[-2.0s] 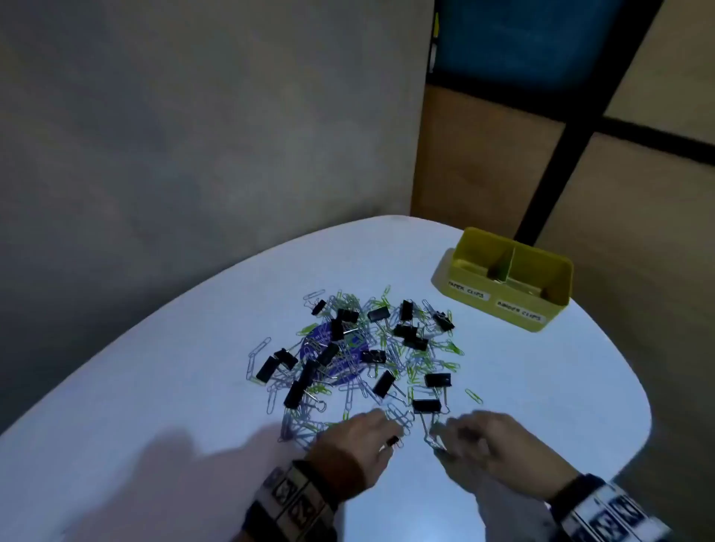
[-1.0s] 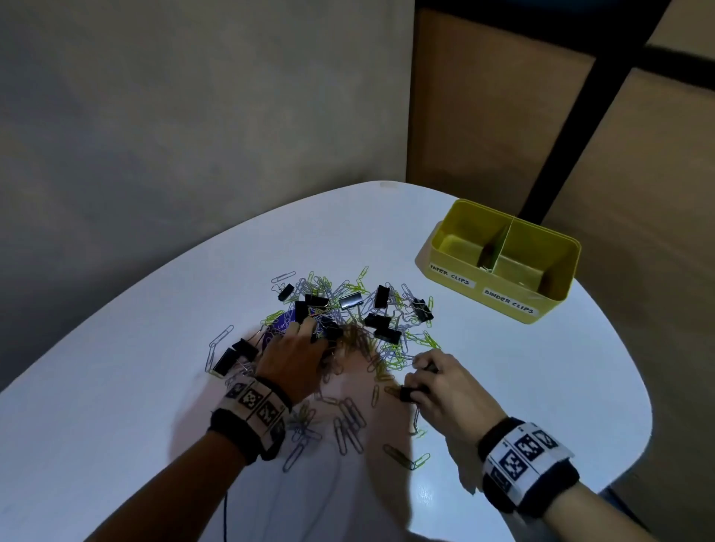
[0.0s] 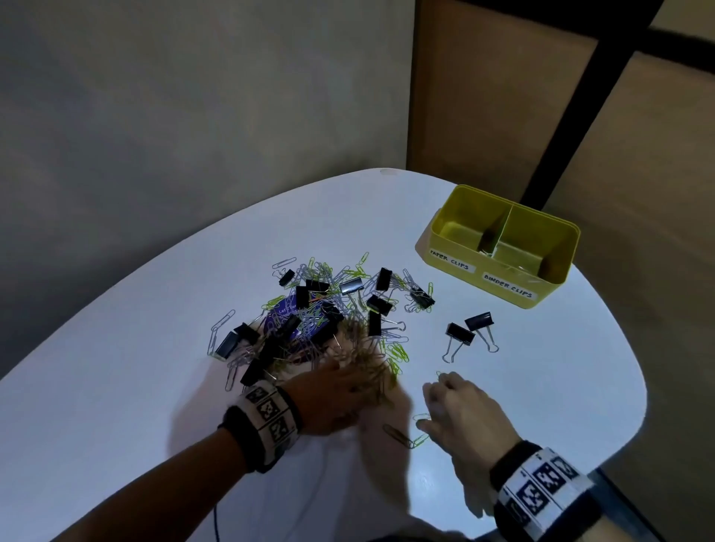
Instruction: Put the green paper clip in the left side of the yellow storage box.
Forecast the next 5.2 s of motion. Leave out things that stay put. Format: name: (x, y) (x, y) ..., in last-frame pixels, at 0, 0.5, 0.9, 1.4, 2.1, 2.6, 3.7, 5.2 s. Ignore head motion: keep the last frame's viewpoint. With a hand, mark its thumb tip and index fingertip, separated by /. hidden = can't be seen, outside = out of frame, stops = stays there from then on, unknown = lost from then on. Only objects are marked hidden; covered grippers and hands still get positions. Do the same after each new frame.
bunch of mostly green paper clips: hidden (393, 365) (388, 357) (379, 349) (467, 196) (434, 263) stops
left hand: (354, 425)/(364, 405) (368, 375)/(381, 365) (372, 370)/(376, 361) (363, 347)/(365, 336) (468, 188)/(467, 171) (460, 210)/(468, 206) (377, 328)/(399, 304) (354, 293)/(375, 283)
right hand: (417, 417)/(431, 402) (382, 412)/(395, 403) (402, 381)/(399, 360) (404, 356)/(399, 359) (494, 187)/(498, 179) (476, 217)/(474, 205) (415, 334)/(410, 325) (398, 334)/(395, 299)

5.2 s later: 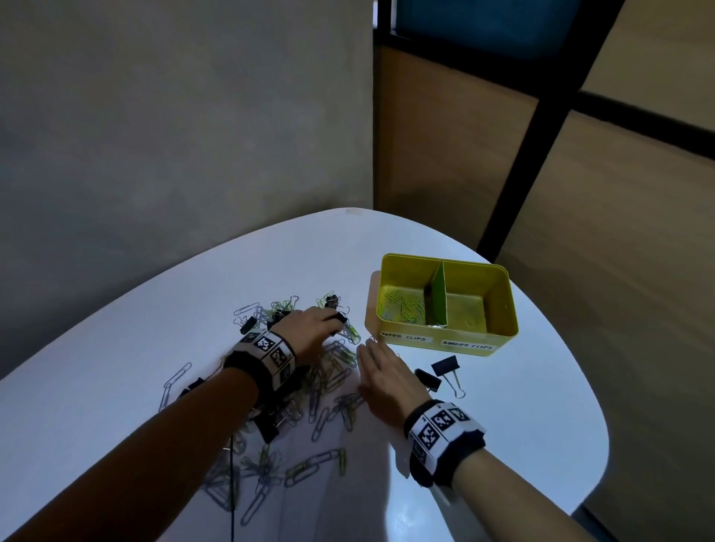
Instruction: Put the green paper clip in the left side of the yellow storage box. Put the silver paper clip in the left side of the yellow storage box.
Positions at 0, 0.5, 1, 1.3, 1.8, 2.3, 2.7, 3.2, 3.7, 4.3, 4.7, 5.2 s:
black binder clip: hidden hidden hidden hidden (347, 353) (347, 353) (367, 359) (362, 371) stops
shiny black binder clip: hidden hidden hidden hidden (322, 351) (314, 344) (307, 343) stops
bunch of silver and green paper clips: hidden hidden hidden hidden (348, 403) (348, 403) (356, 394) (352, 404) (345, 385) (417, 271) (405, 311) (405, 311)
left hand: (319, 340)/(341, 328) (329, 342)/(344, 326) (332, 343)/(336, 335) (345, 386)/(347, 376) (339, 386)/(334, 387) (309, 357)/(327, 344) (360, 405)/(361, 349) (343, 399)/(342, 393) (318, 379)/(330, 368) (396, 269)/(393, 262) (398, 283)/(405, 283) (339, 334)/(355, 337)
right hand: (365, 382)/(361, 344) (362, 363)/(351, 325) (360, 376)/(349, 352) (376, 407)/(381, 404) (359, 418)/(370, 383) (361, 426)/(367, 387) (345, 432)/(368, 388) (366, 403)/(368, 409) (372, 399)/(362, 397) (430, 282)/(431, 280) (424, 298)/(420, 279) (379, 355)/(369, 352)

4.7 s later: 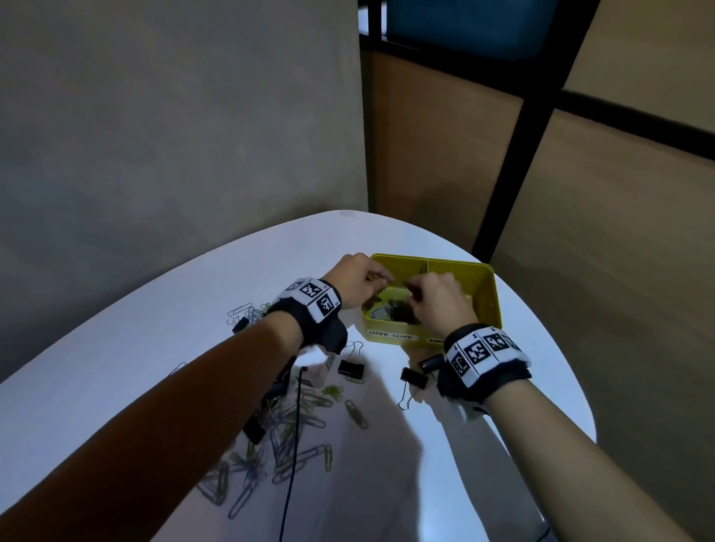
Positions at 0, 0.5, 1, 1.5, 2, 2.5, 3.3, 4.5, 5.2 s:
black binder clip: (351, 370) (351, 370) (351, 360) (359, 363) (364, 361) stops
bunch of green and silver paper clips: hidden hidden hidden hidden (323, 411) (316, 396) (325, 401) (391, 308) (391, 308)
left hand: (384, 282)/(391, 282) (327, 333)/(344, 336) (292, 345)/(313, 339) (309, 395)/(331, 374) (300, 385)/(315, 366) (308, 444)/(321, 422) (307, 398)/(309, 399) (374, 290)/(376, 288) (264, 428)/(267, 435)
right hand: (408, 297)/(405, 278) (363, 353)/(355, 350) (360, 363)/(357, 356) (367, 365)/(363, 360) (341, 426)/(349, 404) (323, 458)/(331, 410) (345, 416)/(344, 419) (403, 289)/(410, 270) (357, 441)/(351, 449)

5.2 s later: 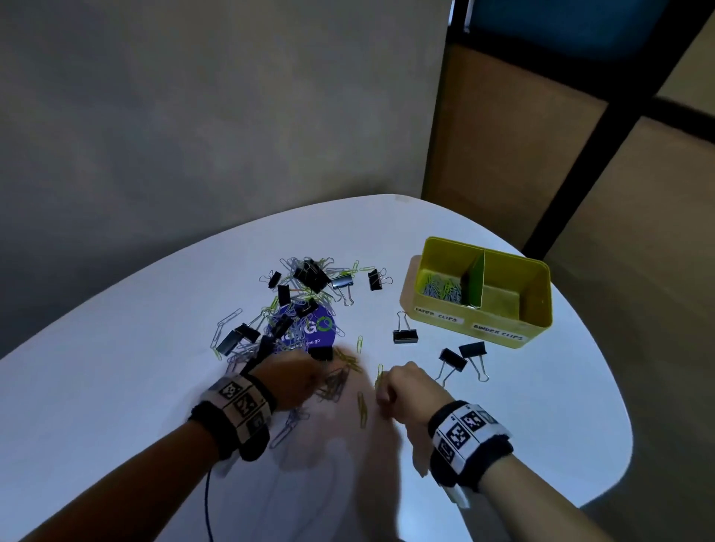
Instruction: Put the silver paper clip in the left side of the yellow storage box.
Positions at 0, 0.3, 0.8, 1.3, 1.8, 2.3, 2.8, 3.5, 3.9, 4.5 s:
bunch of mostly silver paper clips: hidden hidden (350, 388) (350, 388) (350, 388) (363, 387) (366, 373) (366, 361) (413, 287) (442, 289)
left hand: (309, 376)/(309, 384) (317, 367)/(317, 370) (305, 362)/(320, 354) (319, 366)/(319, 360) (316, 374)/(331, 360) (344, 408)/(354, 381) (347, 364)/(351, 366) (345, 354)/(350, 352) (399, 283)/(400, 274) (437, 264)/(443, 256)
right hand: (392, 404)/(386, 409) (353, 388)/(351, 360) (353, 402)/(356, 361) (359, 398)/(363, 353) (373, 398)/(376, 367) (365, 414)/(380, 366) (388, 379)/(378, 384) (381, 375)/(380, 371) (422, 310)/(426, 299) (455, 279)/(457, 262)

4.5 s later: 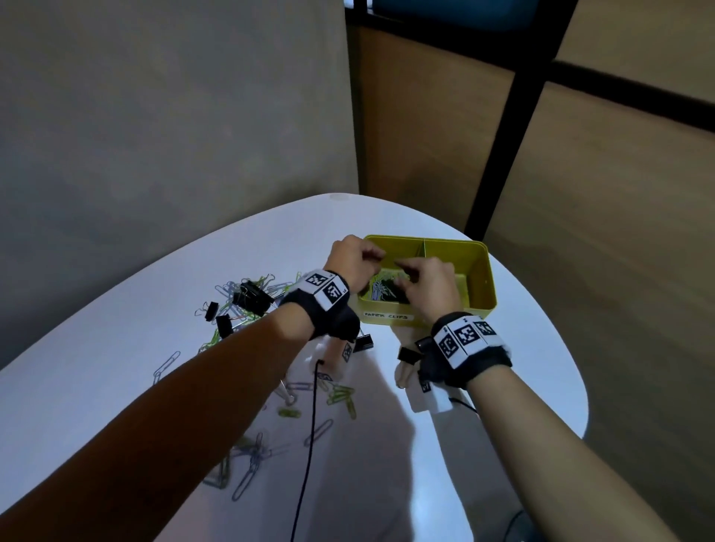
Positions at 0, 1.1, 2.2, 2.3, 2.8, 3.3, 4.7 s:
few green and silver paper clips: hidden (320, 390) (343, 400) stops
left hand: (377, 264)/(382, 254) (294, 415)/(308, 379) (300, 390)/(301, 394) (308, 383)/(312, 387) (318, 385)/(313, 384) (307, 389)/(318, 379) (323, 368)/(330, 368)
right hand: (397, 277)/(397, 258) (303, 432)/(328, 393) (346, 380)/(347, 384) (355, 380)/(356, 388) (347, 406)/(349, 408) (347, 398)/(350, 409) (354, 400)/(345, 396)

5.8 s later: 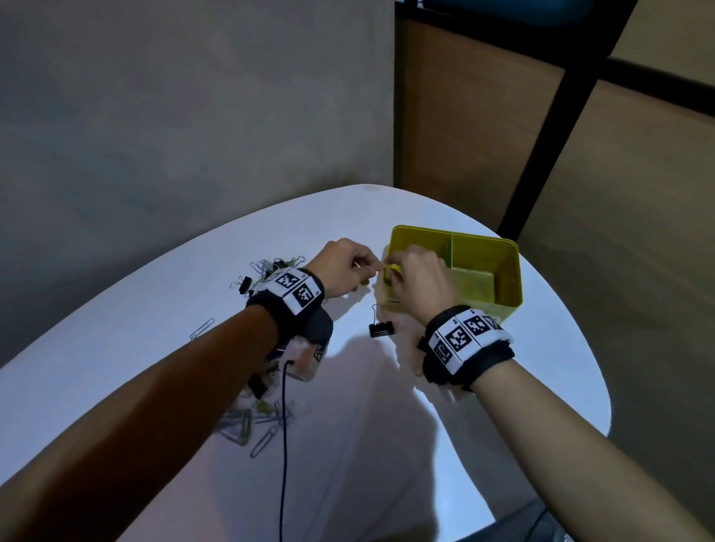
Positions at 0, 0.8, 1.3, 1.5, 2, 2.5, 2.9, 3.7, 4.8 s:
black binder clip: hidden (262, 394) (211, 393) (211, 393) (211, 390) (215, 350) (211, 358) (211, 358) hidden
bunch of silver paper clips: hidden hidden (219, 425) (219, 425) (219, 425) (219, 425) (221, 425) (265, 411) (350, 328)
left hand: (371, 269)/(378, 272) (254, 395)/(262, 389) (234, 367)/(234, 368) (219, 353)/(225, 355) (217, 405)/(224, 383) (220, 359)/(229, 338) (224, 410)/(238, 392) (274, 419)/(278, 387) (283, 339)/(289, 320)
right hand: (393, 270)/(387, 261) (298, 419)/(293, 414) (280, 372)/(270, 345) (293, 364)/(286, 336) (259, 382)/(260, 371) (266, 409)/(260, 400) (259, 414)/(253, 390) (283, 444)/(292, 384) (367, 325)/(363, 319)

